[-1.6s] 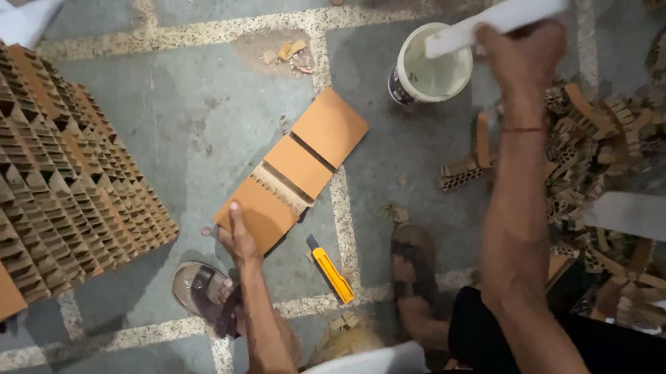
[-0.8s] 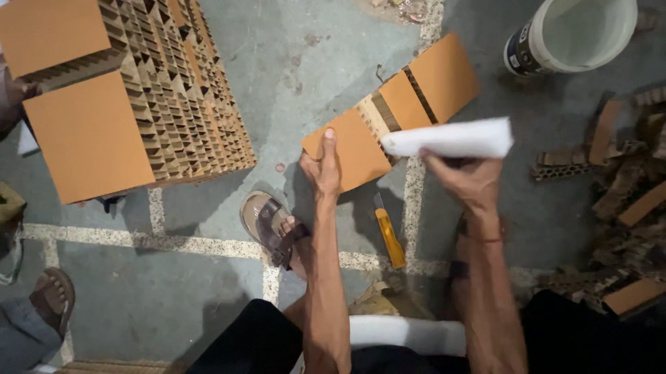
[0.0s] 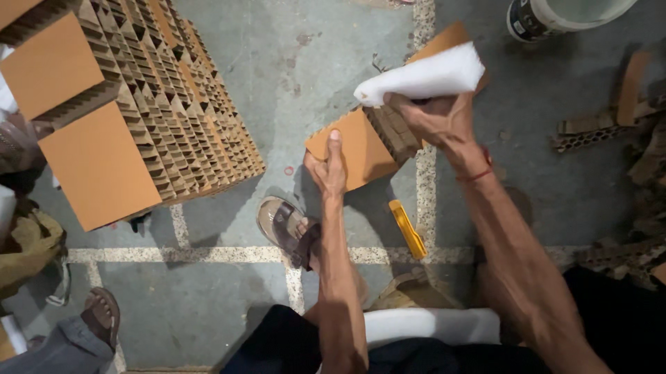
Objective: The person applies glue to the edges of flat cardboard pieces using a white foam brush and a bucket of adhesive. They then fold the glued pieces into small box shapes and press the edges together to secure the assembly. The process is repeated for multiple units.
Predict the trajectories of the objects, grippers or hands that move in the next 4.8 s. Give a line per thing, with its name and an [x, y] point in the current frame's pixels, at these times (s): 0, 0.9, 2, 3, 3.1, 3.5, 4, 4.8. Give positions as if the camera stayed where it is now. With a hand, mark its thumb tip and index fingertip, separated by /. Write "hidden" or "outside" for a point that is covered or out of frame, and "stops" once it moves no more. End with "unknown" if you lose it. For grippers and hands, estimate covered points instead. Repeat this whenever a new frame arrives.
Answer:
orange three-panel honeycomb cardboard piece: [393, 123] [396, 126] [384, 98] [387, 108] [390, 107] [383, 112] [393, 123] [393, 123]
white foam glue brush: [421, 78] [415, 72] [640, 49] outside outside [562, 74] [460, 65] [467, 44]
left hand: [334, 135]/[333, 133] [328, 135]/[333, 134] [339, 132]/[290, 120] [401, 137]/[365, 77] [403, 138]/[367, 74] [403, 149]/[361, 81] [416, 161]/[369, 90] [411, 166]/[367, 92]
right hand: [388, 99]/[402, 78] [392, 96]/[403, 83] [578, 78]/[601, 64] outside outside [538, 90]/[549, 77] [430, 79]/[441, 65] [446, 71]/[454, 54]

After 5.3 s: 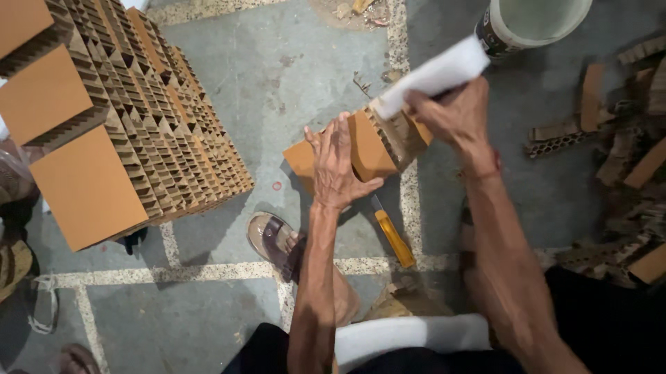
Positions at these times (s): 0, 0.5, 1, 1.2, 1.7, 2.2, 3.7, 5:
orange three-panel honeycomb cardboard piece: [366, 143] [366, 141] [353, 133] [349, 134] [346, 130] [334, 133] [360, 123] [362, 121]
white foam glue brush: [433, 77] [440, 129] [447, 135] [455, 105] [440, 121] outside [439, 107] [429, 71]
left hand: [388, 182]/[340, 116] [389, 177]/[340, 117] [379, 167]/[315, 115] [376, 164]/[312, 113] [369, 164]/[307, 112] [352, 164]/[302, 99] [337, 183]/[291, 142] [341, 175]/[297, 139]
right hand: [413, 98]/[420, 83] [425, 145]/[433, 126] [431, 155]/[438, 134] [426, 133]/[442, 109] [418, 146]/[428, 125] [606, 19]/[629, 6] [417, 116]/[424, 106] [416, 95]/[416, 84]

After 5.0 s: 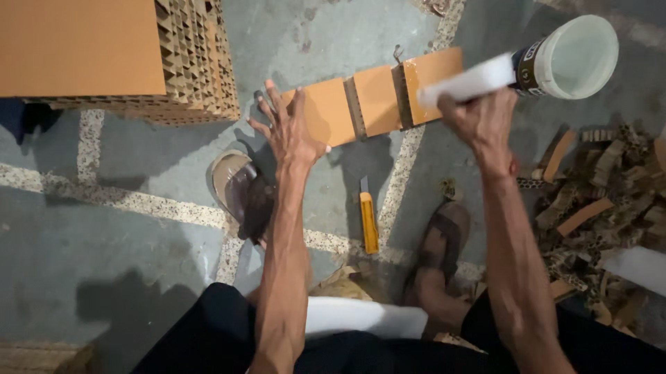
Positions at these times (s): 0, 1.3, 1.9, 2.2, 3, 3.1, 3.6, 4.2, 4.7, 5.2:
white foam glue brush: [468, 81] [336, 101] [341, 131] [343, 65] [339, 83] [348, 112] [355, 123] [566, 137] [551, 120] [551, 120]
left hand: [327, 146]/[299, 89] [324, 149]/[301, 96] [329, 153]/[299, 97] [326, 150]/[300, 97] [329, 152]/[300, 95] [327, 153]/[300, 95] [326, 152]/[296, 94] [328, 150]/[292, 90] [321, 143]/[272, 102] [329, 109]/[312, 98]
right hand: [448, 97]/[449, 88] [342, 104]/[353, 99] [349, 139]/[354, 134] [350, 79]/[354, 77] [346, 97]/[352, 90] [351, 124]/[362, 117] [353, 131]/[361, 127] [557, 140]/[548, 128] [467, 100]/[475, 94] [402, 116]/[418, 99]

